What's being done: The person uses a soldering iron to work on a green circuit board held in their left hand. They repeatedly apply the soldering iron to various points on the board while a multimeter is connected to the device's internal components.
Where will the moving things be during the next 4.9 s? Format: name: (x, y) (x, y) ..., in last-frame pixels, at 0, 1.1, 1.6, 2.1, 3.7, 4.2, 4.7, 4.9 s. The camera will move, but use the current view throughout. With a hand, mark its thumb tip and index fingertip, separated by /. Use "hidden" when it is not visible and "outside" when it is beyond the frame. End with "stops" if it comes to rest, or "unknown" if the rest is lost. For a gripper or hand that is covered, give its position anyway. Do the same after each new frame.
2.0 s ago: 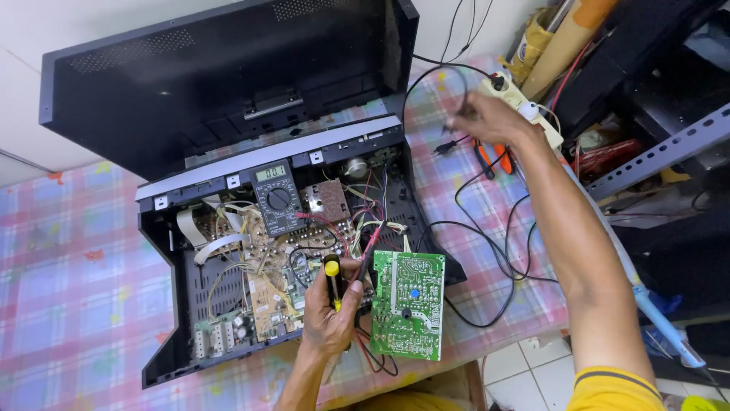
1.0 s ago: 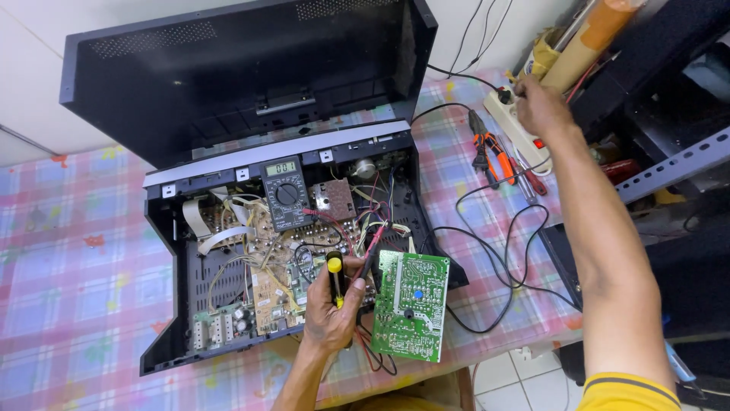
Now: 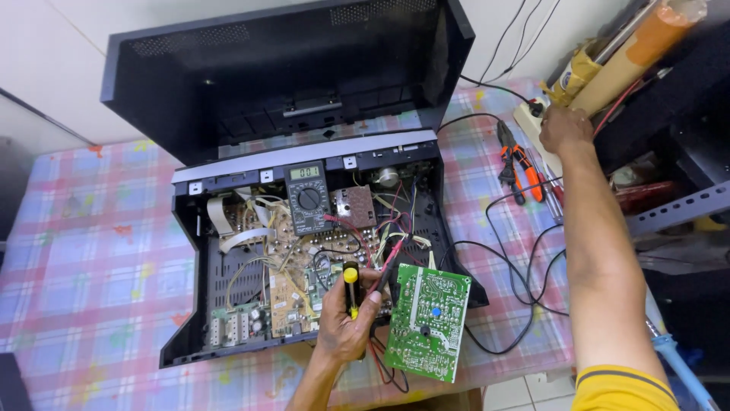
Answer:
blue soldering iron: (666, 347) (666, 347) (666, 347) (666, 347) hidden outside (536, 409) (529, 396)
black and yellow desoldering pump: (352, 292) outside (330, 389) (322, 401) outside outside outside outside
red and black multimeter probes: (387, 266) (333, 373) (345, 354) (346, 364) stops
left hand: (378, 294)/(381, 279) (328, 406)/(324, 393) (338, 374)/(330, 357) (337, 376)/(296, 372) outside outside outside outside
right hand: (546, 124)/(550, 120) (515, 382)/(520, 368) (503, 381)/(507, 364) (660, 378)/(651, 374) outside outside (552, 409)/(546, 400) (547, 394)/(536, 395)

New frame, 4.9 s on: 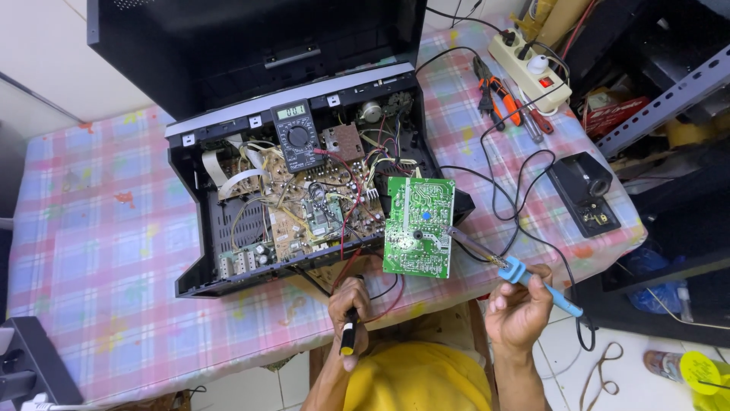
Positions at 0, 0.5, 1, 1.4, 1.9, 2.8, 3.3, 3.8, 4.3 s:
blue soldering iron: (516, 272) (518, 271) (521, 280) (518, 289) (536, 299) (528, 303) (523, 304) (517, 300) (531, 301)
black and yellow desoldering pump: (349, 331) (332, 334) (334, 313) (340, 306) (343, 300) stops
left hand: (344, 369)/(361, 322) (321, 351)/(347, 340) (294, 311)/(328, 307) (283, 301)/(334, 300) (299, 295)/(343, 298) (303, 298)/(347, 301) stops
right hand: (535, 277)/(525, 280) (535, 274)/(527, 282) (538, 286)/(531, 284) (529, 293)/(530, 286) (544, 309)/(550, 300) (532, 314)/(538, 304) (525, 318)/(527, 311) (521, 312)/(518, 307) (537, 314)/(540, 301)

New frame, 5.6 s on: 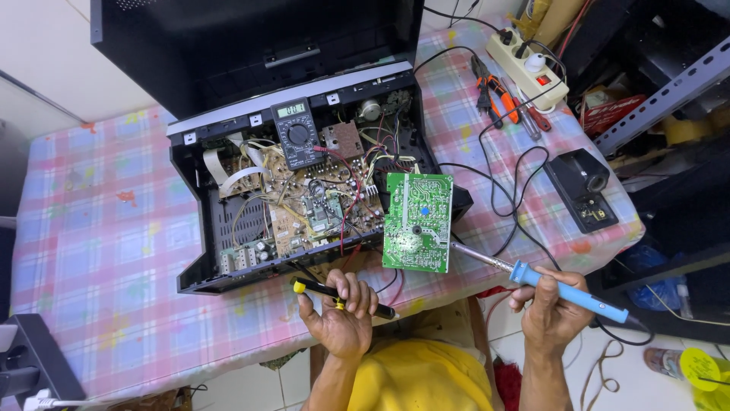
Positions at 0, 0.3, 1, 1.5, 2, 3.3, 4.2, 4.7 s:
blue soldering iron: (532, 276) (537, 280) (535, 277) (539, 275) (560, 274) (535, 275) (533, 268) (542, 271)
right hand: (546, 278)/(540, 276) (560, 284)/(550, 282) (559, 276)/(548, 282) (566, 276)/(553, 281) (566, 281)/(571, 270) (548, 279)/(547, 273) (548, 268)/(543, 271) (552, 282)/(554, 270)

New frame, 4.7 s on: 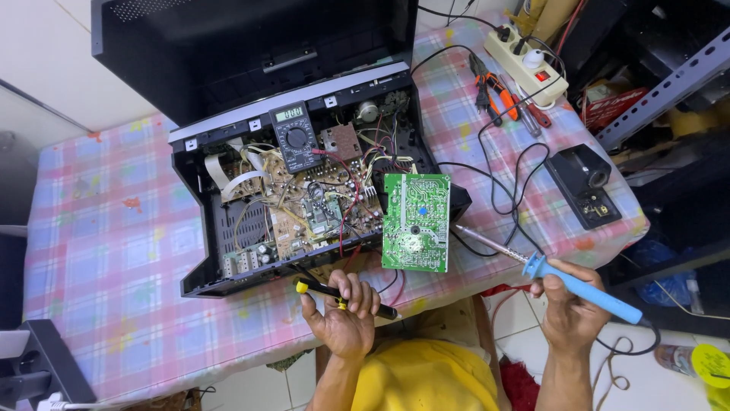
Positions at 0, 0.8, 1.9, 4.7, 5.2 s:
blue soldering iron: (543, 269) (524, 286) (520, 289) (565, 382) (565, 300)
black and yellow desoldering pump: (344, 298) (345, 300) (344, 305) (342, 315) (341, 311)
left hand: (304, 295)/(347, 298) (304, 296)/(346, 300) (302, 301)/(345, 304) (328, 323)/(350, 332) (306, 308)/(338, 312)
right hand: (553, 280)/(555, 268) (529, 302)/(524, 291) (521, 304)/(517, 302) (605, 405)/(605, 406) (578, 315)/(589, 305)

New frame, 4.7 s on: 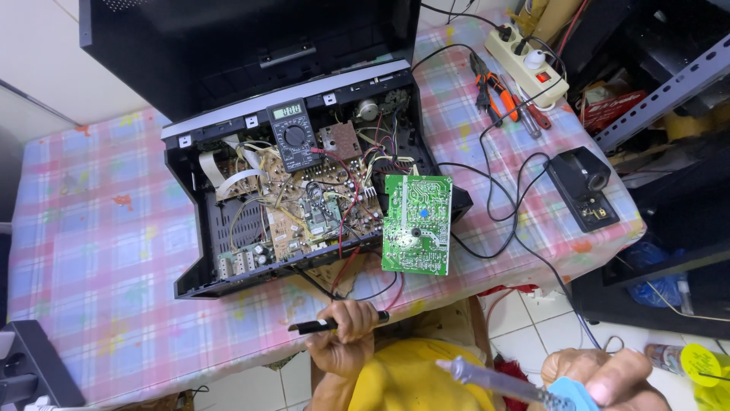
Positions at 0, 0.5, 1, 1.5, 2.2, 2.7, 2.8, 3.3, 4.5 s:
blue soldering iron: (565, 396) (563, 309) (547, 288) (462, 307) (453, 306) (483, 303) (502, 302) (515, 300) (563, 400)
black and yellow desoldering pump: (338, 322) (337, 318) (337, 306) (374, 377) (355, 356) (333, 342) (322, 337) (336, 333) (336, 300)
left hand: (323, 331)/(346, 339) (301, 316)/(333, 319) (298, 323)/(342, 316) (359, 397)/(373, 400) (301, 383)/(356, 376) (268, 377)/(335, 361) (262, 381)/(328, 357) (289, 391)/(350, 349) (325, 305)/(349, 294)
right hand: outside (576, 325)/(586, 313) (564, 314)/(560, 279) (440, 347)/(442, 322) (436, 332)/(432, 319) (471, 330)/(466, 317) (497, 327)/(487, 312) (522, 314)/(526, 294) outside

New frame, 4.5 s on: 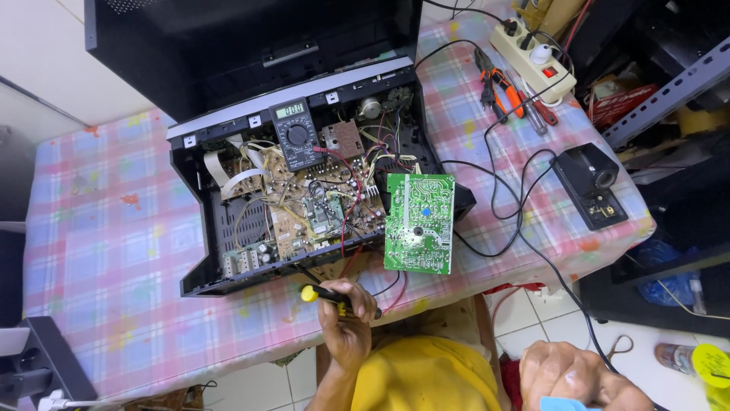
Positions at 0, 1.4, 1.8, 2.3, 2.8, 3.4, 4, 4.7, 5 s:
blue soldering iron: (565, 404) (513, 258) (517, 255) (515, 260) (495, 276) (477, 285) (490, 281) (479, 282) (480, 284)
black and yellow desoldering pump: (338, 300) (366, 270) (369, 266) (365, 268) (372, 270) stops
left hand: (327, 305)/(351, 294) (398, 276)/(382, 261) (397, 276)/(384, 261) (396, 274)/(355, 254) (396, 272)/(380, 239) stops
right hand: outside (512, 269)/(517, 246) (515, 266)/(519, 242) (525, 268)/(516, 254) (498, 288)/(497, 273) (473, 295)/(482, 279) (490, 289)/(494, 276) (476, 290)/(489, 276) (475, 293)/(487, 277)

